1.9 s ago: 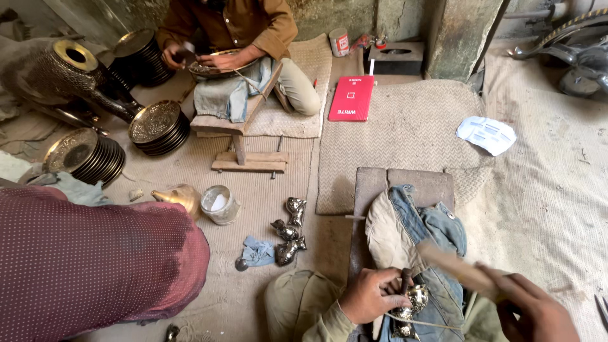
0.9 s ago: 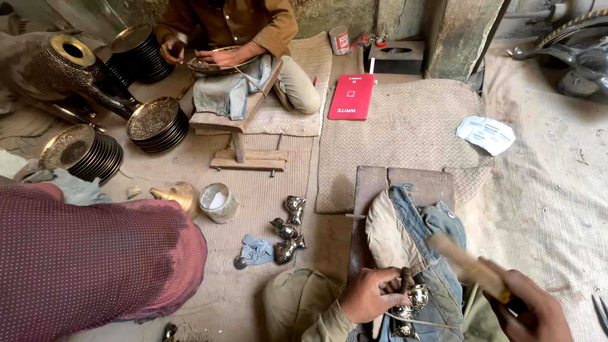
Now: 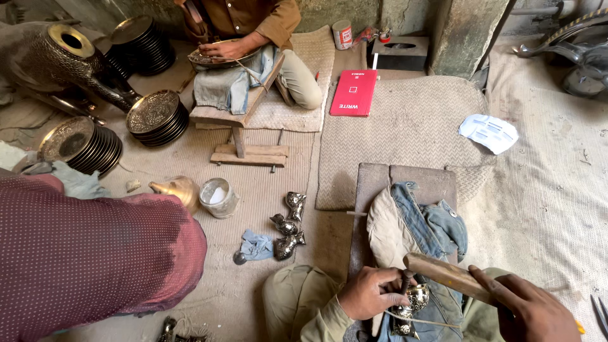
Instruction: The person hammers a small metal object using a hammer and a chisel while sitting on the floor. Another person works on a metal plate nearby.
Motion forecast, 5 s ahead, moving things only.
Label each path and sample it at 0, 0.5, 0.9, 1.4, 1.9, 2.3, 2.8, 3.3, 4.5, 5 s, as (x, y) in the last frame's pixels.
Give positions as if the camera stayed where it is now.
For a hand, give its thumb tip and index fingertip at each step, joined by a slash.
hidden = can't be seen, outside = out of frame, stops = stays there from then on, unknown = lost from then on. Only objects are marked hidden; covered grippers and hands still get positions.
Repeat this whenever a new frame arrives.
wooden stick hammer: (456, 278) (465, 273) (465, 273) (454, 282) (463, 278) (449, 287) (437, 272) (413, 277) (442, 285) (441, 266)
small metal chisel: (406, 282) (405, 285) (404, 286) (401, 284) (399, 287) (398, 288) (394, 272) (390, 281) (393, 269) (397, 269)
left hand: (408, 302)/(412, 283) (408, 303)/(413, 285) (406, 302)/(412, 286) (405, 303)/(409, 286) (402, 302)/(411, 287) (401, 304)/(406, 288) (395, 285)/(396, 270) (393, 292)/(392, 278) (405, 285)/(394, 271) (407, 285)/(398, 264)
right hand: (496, 304)/(475, 272) (495, 304)/(477, 275) (495, 304)/(477, 275) (488, 307)/(471, 274) (491, 302)/(480, 268) (494, 307)/(474, 275) (436, 313)/(443, 286) (417, 318)/(431, 296) (479, 321)/(463, 274) (488, 297)/(466, 247)

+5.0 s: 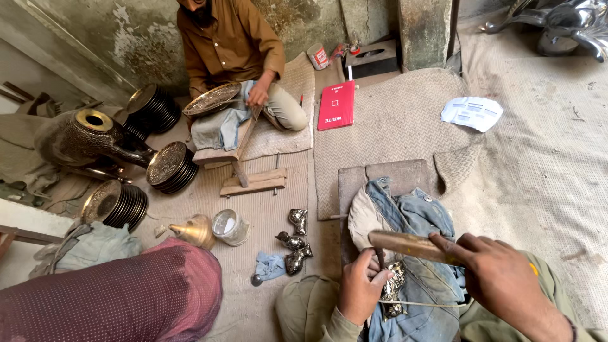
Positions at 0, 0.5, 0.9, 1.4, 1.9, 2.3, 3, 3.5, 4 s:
wooden stick hammer: (416, 247) (417, 240) (415, 241) (428, 231) (424, 228) (418, 241) (422, 237) (413, 243) (414, 240)
right hand: (465, 268)/(434, 224) (464, 261)/(433, 222) (461, 261)/(432, 224) (436, 266)/(447, 251) (450, 262)/(442, 238) (452, 264)/(444, 239) (454, 263)/(444, 236) (449, 256)/(434, 230) (454, 258)/(438, 230)

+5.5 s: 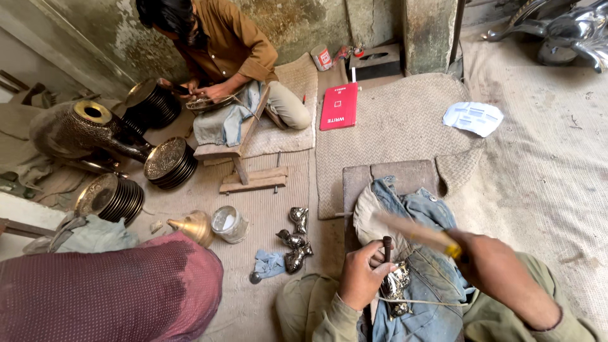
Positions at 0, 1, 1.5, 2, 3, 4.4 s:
wooden stick hammer: (418, 234) (416, 240) (417, 247) (452, 261) (438, 225) (435, 235)
small metal chisel: (388, 252) (388, 255) (387, 258) (363, 260) (390, 254) (390, 253)
left hand: (396, 267)/(390, 247) (397, 267)/(391, 247) (395, 266)/(387, 252) (371, 266)/(360, 252) (398, 269)/(391, 246) (398, 268)/(392, 247)
right hand: (455, 258)/(441, 233) (460, 260)/(444, 230) (461, 267)/(441, 231) (451, 298)/(456, 274) (474, 261)/(453, 218) (466, 266)/(454, 226)

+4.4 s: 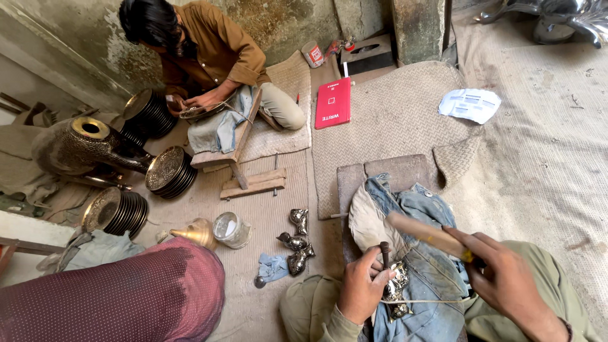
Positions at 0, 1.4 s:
wooden stick hammer: (429, 236) (456, 264)
small metal chisel: (386, 256) (409, 263)
left hand: (394, 272)/(387, 251) (409, 284)/(407, 257)
right hand: (463, 267)/(448, 226) (492, 293)/(484, 257)

